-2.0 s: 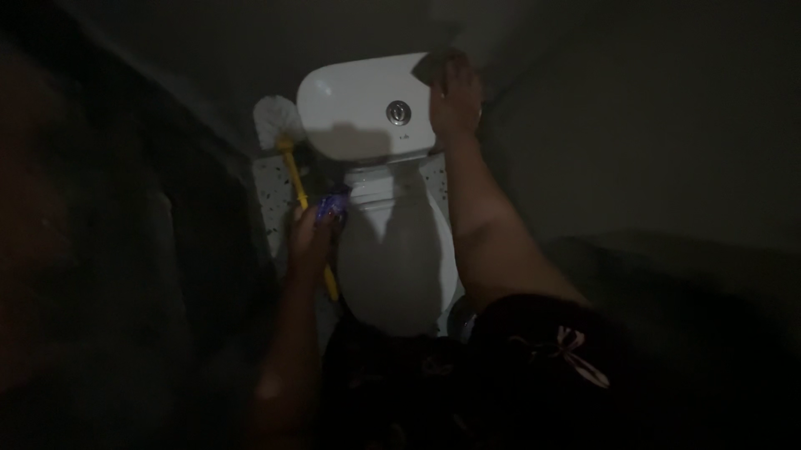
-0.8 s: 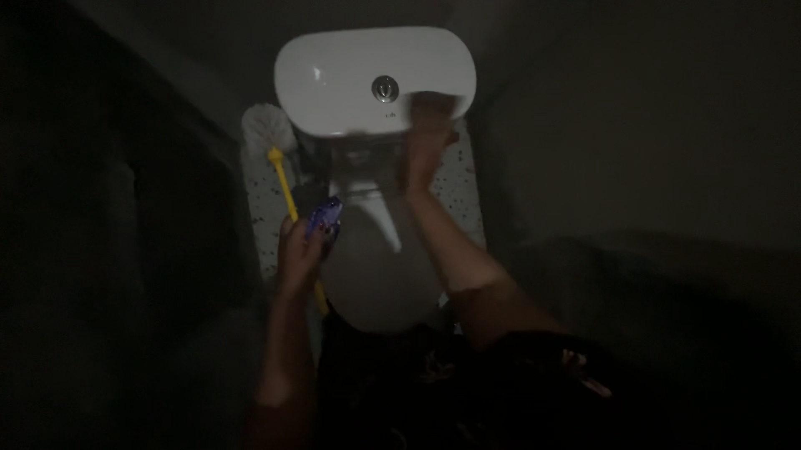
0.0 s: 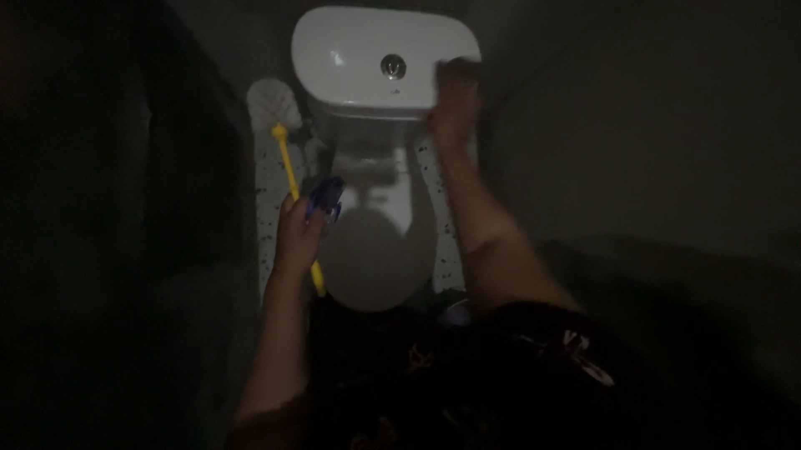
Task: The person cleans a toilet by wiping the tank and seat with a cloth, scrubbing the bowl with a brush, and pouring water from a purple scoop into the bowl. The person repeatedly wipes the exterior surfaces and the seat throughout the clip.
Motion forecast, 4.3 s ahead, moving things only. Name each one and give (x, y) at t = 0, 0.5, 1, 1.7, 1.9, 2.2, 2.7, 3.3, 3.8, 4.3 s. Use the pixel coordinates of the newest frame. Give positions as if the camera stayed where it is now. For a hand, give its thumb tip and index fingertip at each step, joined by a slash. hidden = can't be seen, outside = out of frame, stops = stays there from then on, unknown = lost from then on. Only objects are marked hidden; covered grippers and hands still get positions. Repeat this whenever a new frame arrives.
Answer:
toilet brush with yellow handle: (292, 181) (282, 178) (286, 186) (281, 193) (283, 194) (283, 202) (284, 225) (291, 239) (295, 310) (315, 363)
purple plastic packet: (327, 199) (317, 200) (319, 202) (314, 217) (317, 218) (316, 228) (318, 243) (325, 256) (312, 299) (335, 366)
gray-brown cleaning cloth: (457, 72) (359, 63) (348, 102) (468, 100) (474, 131) (426, 174) (337, 88) (378, 166) (414, 278) (413, 310)
left hand: (320, 212)/(322, 207) (313, 204)/(312, 201) (309, 214)/(304, 206) (306, 230)/(302, 220) (307, 230)/(304, 224) (307, 236)/(302, 228) (310, 255)/(305, 244) (321, 266)/(319, 260) (308, 304)/(302, 294) (336, 363)/(344, 345)
right hand: (449, 86)/(454, 72) (353, 85)/(360, 53) (327, 129)/(318, 97) (474, 117)/(488, 100) (465, 155)/(483, 142) (391, 201)/(420, 181) (307, 129)/(313, 92) (401, 178)/(387, 164) (415, 269)/(409, 271) (380, 323)/(383, 307)

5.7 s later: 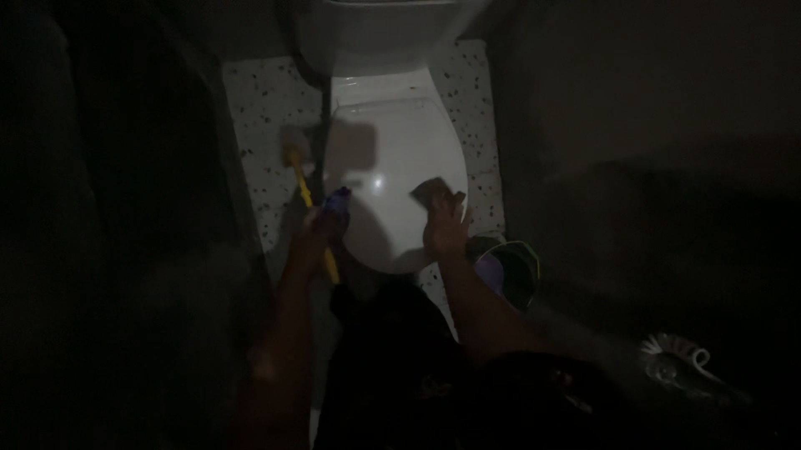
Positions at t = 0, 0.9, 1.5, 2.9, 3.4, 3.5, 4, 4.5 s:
toilet brush with yellow handle: (308, 200) (309, 197) (341, 190) (464, 261) (473, 169) (463, 151) (411, 57) (400, 63)
purple plastic packet: (335, 209) (332, 218) (356, 218) (483, 276) (497, 199) (489, 180) (440, 95) (432, 103)
gray-brown cleaning cloth: (436, 195) (418, 207) (526, 300) (727, 376) (597, 148) (588, 112) outside outside
left hand: (328, 214)/(327, 207) (330, 223)/(331, 215) (361, 219)/(356, 206) (480, 292)/(474, 266) (487, 215)/(485, 200) (485, 190)/(482, 176) (440, 105)/(436, 105) (429, 111)/(423, 106)
right hand: (433, 214)/(435, 195) (418, 221)/(408, 209) (543, 301)/(537, 292) (760, 382)/(742, 365) (622, 142)/(601, 133) (619, 91)/(598, 84) outside outside

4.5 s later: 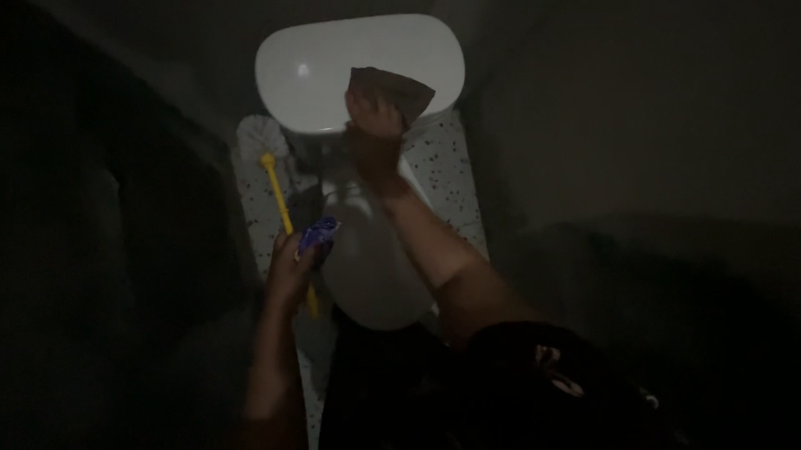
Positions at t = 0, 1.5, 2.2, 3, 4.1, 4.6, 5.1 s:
toilet brush with yellow handle: (283, 210) (291, 250) (298, 255) (316, 262) (332, 263) (323, 264) (331, 263)
purple plastic packet: (318, 236) (332, 269) (337, 275) (354, 282) (368, 289) (359, 290) (365, 287)
gray-brown cleaning cloth: (390, 95) (349, 114) (324, 127) (457, 200) (368, 203) (410, 181) (397, 192)
left hand: (312, 245)/(311, 238) (324, 274)/(329, 264) (332, 281)/(337, 270) (346, 296)/(350, 285) (365, 299)/(365, 298) (348, 280)/(358, 295) (359, 298)/(362, 296)
right hand: (357, 114)/(356, 90) (397, 141)/(380, 126) (316, 150)/(306, 143) (457, 196)/(453, 189) (361, 215)/(362, 197) (394, 189)/(402, 182) (394, 204)/(388, 205)

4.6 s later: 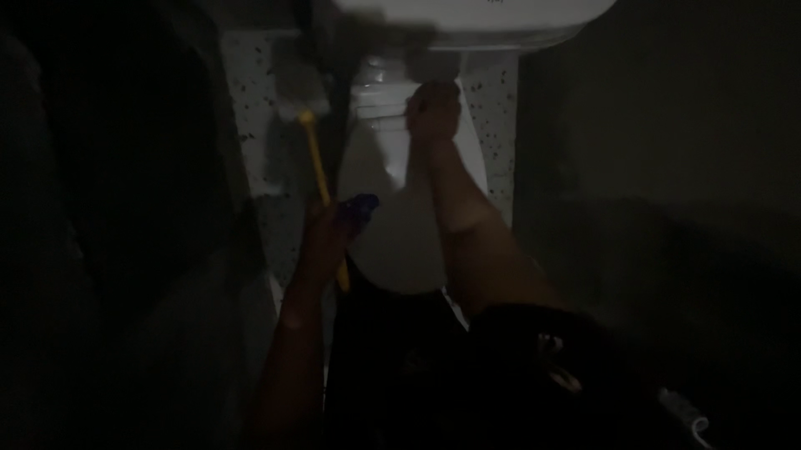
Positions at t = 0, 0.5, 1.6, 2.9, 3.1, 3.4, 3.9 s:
toilet brush with yellow handle: (320, 172) (328, 172) (334, 185) (318, 214) (315, 215) (314, 220) (315, 229)
purple plastic packet: (358, 211) (363, 209) (369, 226) (360, 251) (358, 252) (358, 252) (356, 259)
gray-brown cleaning cloth: (434, 93) (417, 103) (478, 132) (442, 150) (381, 179) (393, 236) (369, 122)
left hand: (349, 198)/(356, 217) (356, 221)/(357, 218) (364, 225)/(363, 213) (361, 248)/(371, 244) (356, 251)/(361, 242) (350, 256)/(351, 238) (349, 259)/(362, 250)
right hand: (413, 98)/(424, 92) (409, 117)/(401, 116) (484, 127)/(480, 124) (423, 154)/(437, 132) (370, 207)/(368, 182) (391, 261)/(374, 237) (351, 133)/(351, 115)

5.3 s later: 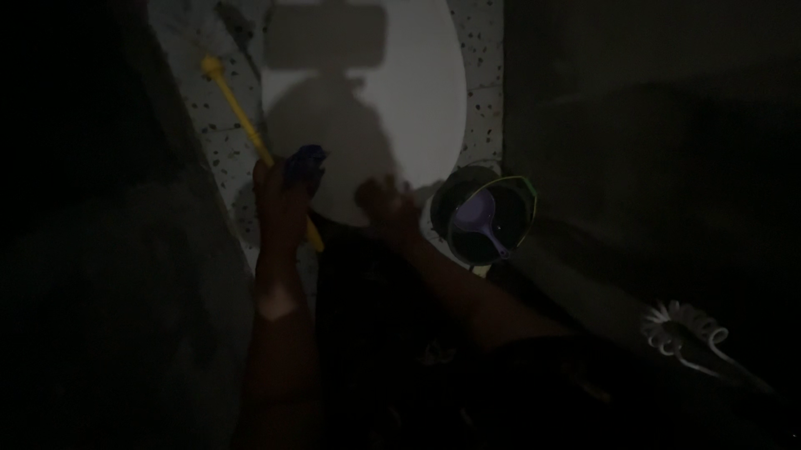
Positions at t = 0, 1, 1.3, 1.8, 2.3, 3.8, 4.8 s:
toilet brush with yellow handle: (245, 124) (214, 153) (207, 155) (192, 155) (184, 149) hidden hidden
purple plastic packet: (305, 165) (277, 177) (280, 188) (267, 202) (261, 201) hidden hidden
gray-brown cleaning cloth: (377, 196) (398, 221) (405, 213) (407, 179) (405, 171) outside (535, 182)
white toilet lid: (363, 100) (363, 100) (363, 100) (366, 89) (355, 74) hidden hidden
left hand: (306, 164)/(313, 155) (281, 184)/(290, 170) (278, 196)/(268, 187) (266, 211)/(256, 197) (260, 198)/(258, 188) outside outside
right hand: (365, 211)/(362, 189) (397, 198)/(399, 188) (408, 209)/(406, 205) (414, 162)/(408, 162) (425, 142)/(409, 141) outside (549, 154)/(538, 147)

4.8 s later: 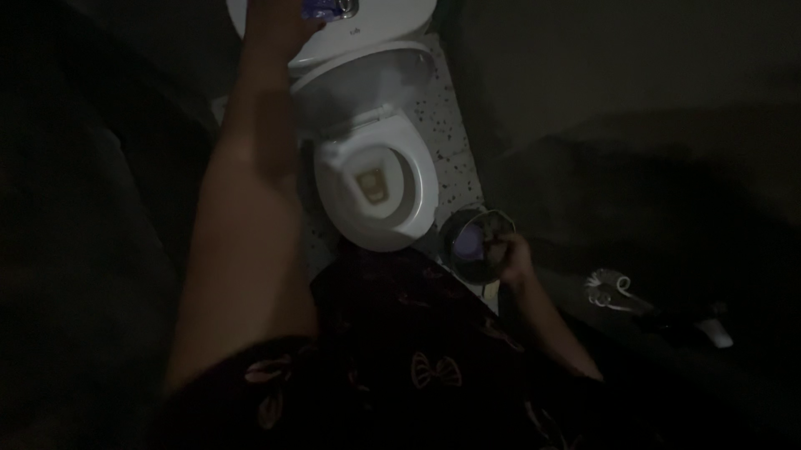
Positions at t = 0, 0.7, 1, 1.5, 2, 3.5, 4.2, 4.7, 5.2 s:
purple plastic packet: (328, 8) (334, 35) (334, 35) hidden hidden hidden hidden hidden hidden
gray-brown cleaning cloth: (497, 250) (453, 149) (445, 92) (363, 87) (424, 98) (457, 245) (442, 282) (427, 279) (451, 273)
left hand: (323, 24)/outside (255, 129)/(232, 115) (321, 310)/(308, 300) (362, 369)/(356, 363) (356, 271)/(340, 262) (361, 268)/(362, 270) (357, 261)/(341, 262) (356, 261)/(353, 261) (362, 259)/(366, 258)
right hand: (501, 232)/(493, 228) (472, 136)/(453, 131) (448, 91)/(456, 78) (369, 96)/(358, 80) (426, 104)/(421, 99) (447, 251)/(446, 233) (429, 286)/(427, 271) (424, 296)/(421, 281) (439, 273)/(445, 257)

